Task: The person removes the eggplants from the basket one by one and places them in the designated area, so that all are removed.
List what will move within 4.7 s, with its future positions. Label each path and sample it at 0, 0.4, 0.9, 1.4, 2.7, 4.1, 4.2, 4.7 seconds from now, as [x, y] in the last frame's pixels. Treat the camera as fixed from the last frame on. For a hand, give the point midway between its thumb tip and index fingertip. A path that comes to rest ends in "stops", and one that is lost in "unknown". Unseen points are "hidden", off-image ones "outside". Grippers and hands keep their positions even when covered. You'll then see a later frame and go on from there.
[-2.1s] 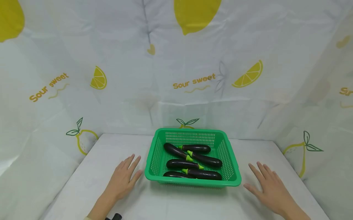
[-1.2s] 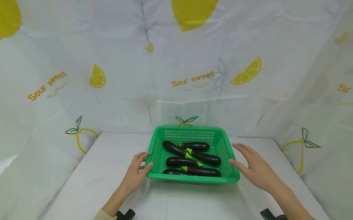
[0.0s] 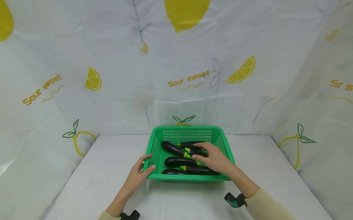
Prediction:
dark purple eggplant: [181, 161] [181, 161] [181, 161] [179, 160] [188, 152] [242, 138] [244, 137] [251, 137]
right hand: [198, 151] [193, 155] [190, 158] [189, 161] [199, 149] [256, 137] [258, 137] [263, 139]

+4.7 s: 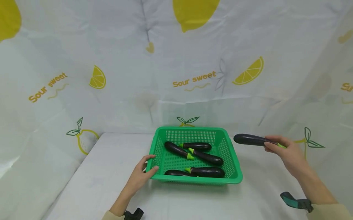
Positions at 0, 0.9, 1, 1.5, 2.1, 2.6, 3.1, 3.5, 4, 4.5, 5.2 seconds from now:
dark purple eggplant: [257, 141] [252, 156] [252, 156] [252, 158] stops
right hand: [270, 142] [262, 155] [263, 155] [263, 158] [263, 154] [259, 147] [249, 139] [237, 133] [221, 131] [207, 131] [193, 133]

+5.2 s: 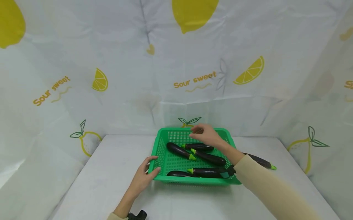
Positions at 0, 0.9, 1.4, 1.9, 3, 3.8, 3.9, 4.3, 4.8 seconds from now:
dark purple eggplant: [180, 151] [180, 151] [179, 150] [179, 151] [181, 148] [188, 143] [189, 142] [195, 133] [210, 134]
right hand: [194, 133] [185, 143] [182, 148] [183, 152] [186, 147] [194, 139] [195, 137] [204, 130] [222, 132]

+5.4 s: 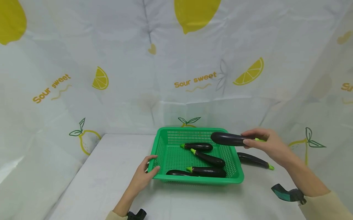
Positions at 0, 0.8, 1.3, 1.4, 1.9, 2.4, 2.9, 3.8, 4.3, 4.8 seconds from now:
dark purple eggplant: [234, 140] [255, 146] [258, 154] [257, 155] [256, 165] [256, 168] stops
right hand: [248, 140] [270, 148] [271, 157] [270, 158] [267, 166] [267, 167] [268, 169] [266, 160] [253, 153] [237, 153]

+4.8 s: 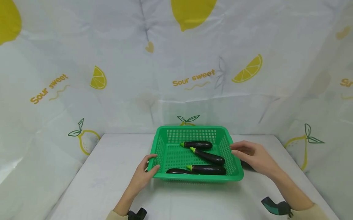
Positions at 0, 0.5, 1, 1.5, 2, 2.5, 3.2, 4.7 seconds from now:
dark purple eggplant: [180, 172] [180, 172] [180, 172] [180, 172] [180, 172] [180, 172] [180, 172] [205, 156]
right hand: [236, 150] [217, 154] [204, 157] [196, 162] [191, 167] [187, 171] [187, 172] [216, 153]

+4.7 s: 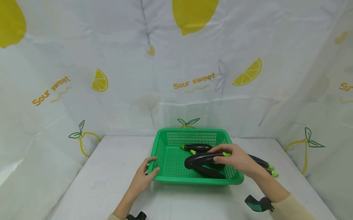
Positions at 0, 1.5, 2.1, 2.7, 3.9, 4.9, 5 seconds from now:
dark purple eggplant: [205, 159] [262, 162] [261, 174] [259, 178] [253, 184] stops
right hand: [216, 156] [277, 163] [272, 174] [270, 179] [260, 172] [238, 163] [238, 163]

